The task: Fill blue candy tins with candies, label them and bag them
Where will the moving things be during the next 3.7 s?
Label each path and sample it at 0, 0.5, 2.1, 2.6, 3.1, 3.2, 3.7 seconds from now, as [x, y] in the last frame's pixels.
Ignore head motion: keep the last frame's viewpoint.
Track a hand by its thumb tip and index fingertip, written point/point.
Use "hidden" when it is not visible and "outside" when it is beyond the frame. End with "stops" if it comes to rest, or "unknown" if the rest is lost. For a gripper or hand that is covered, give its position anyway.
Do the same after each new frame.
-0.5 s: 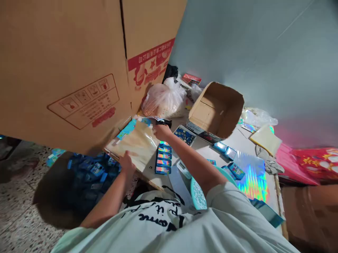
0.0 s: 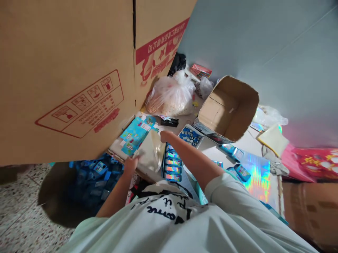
stack of yellowish clear plastic bags: [149, 153] [151, 152] [144, 157] [146, 154] [152, 146] [155, 145] [152, 148]
flat blue printed cartons: [135, 135] [137, 132] hidden hidden [151, 133] stops
left hand: [137, 155]/[133, 155] [132, 140]/[123, 140] unknown

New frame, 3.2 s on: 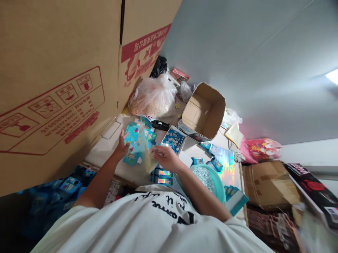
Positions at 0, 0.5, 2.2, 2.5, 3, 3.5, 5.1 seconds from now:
single clear plastic bag: hidden hidden [202, 190] [235, 216] [225, 206] [246, 214] [208, 230]
left hand: [130, 141]/[127, 130] [136, 150]/[135, 148] [187, 168]/[175, 165] [243, 221]/[234, 205] [228, 207]/[227, 203] [235, 225]/[239, 224] [213, 231]/[218, 229]
right hand: [153, 155]/[149, 153] [153, 145]/[151, 142] [232, 213]/[231, 218] [235, 223]/[237, 229] [226, 205]/[221, 201] [256, 224]/[254, 216] unknown

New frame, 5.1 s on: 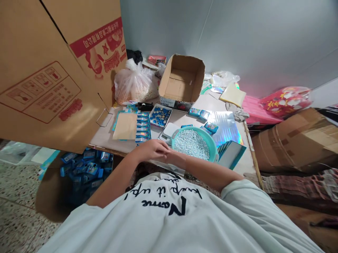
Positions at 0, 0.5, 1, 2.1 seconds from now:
single clear plastic bag: [163, 156] [130, 153] [110, 168] [97, 142]
left hand: [167, 156]/[173, 155] [117, 158]/[118, 157] [98, 177]/[101, 177] [91, 144]/[93, 144]

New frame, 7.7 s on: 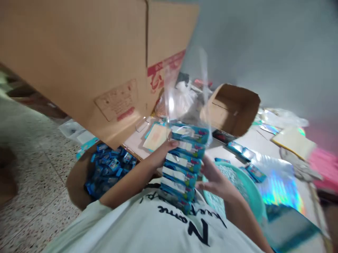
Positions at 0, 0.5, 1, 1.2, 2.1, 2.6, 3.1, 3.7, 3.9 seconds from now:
single clear plastic bag: [187, 116] [182, 141] stops
pack of blue candy tins: [182, 166] [180, 160] stops
right hand: [198, 183]/[198, 151] [186, 191]/[193, 149] [187, 175]/[188, 154] [191, 162]/[191, 151] [186, 150]/[185, 147] [186, 150]/[184, 146] [190, 154]/[186, 153] [187, 152]/[189, 144] [188, 150]/[191, 145]

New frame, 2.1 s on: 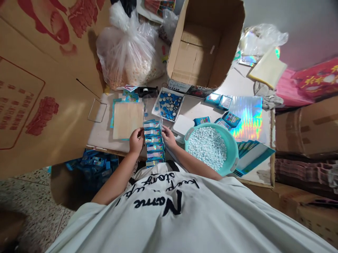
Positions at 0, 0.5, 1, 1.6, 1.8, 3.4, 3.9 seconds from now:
single clear plastic bag: [152, 123] [153, 122] [155, 124] [152, 123] [153, 123] [154, 127] [155, 130]
left hand: [144, 131]/[144, 128] [143, 131]/[144, 129] [146, 138]/[147, 137] [144, 135]/[144, 130] [143, 133]/[142, 129] [151, 143]/[152, 142] [147, 144]/[146, 136]
right hand: [160, 131]/[159, 125] [160, 128]/[158, 123] [165, 133]/[162, 132] [162, 131]/[163, 121] [162, 129]/[165, 120] [163, 138]/[161, 137] [165, 139]/[167, 130]

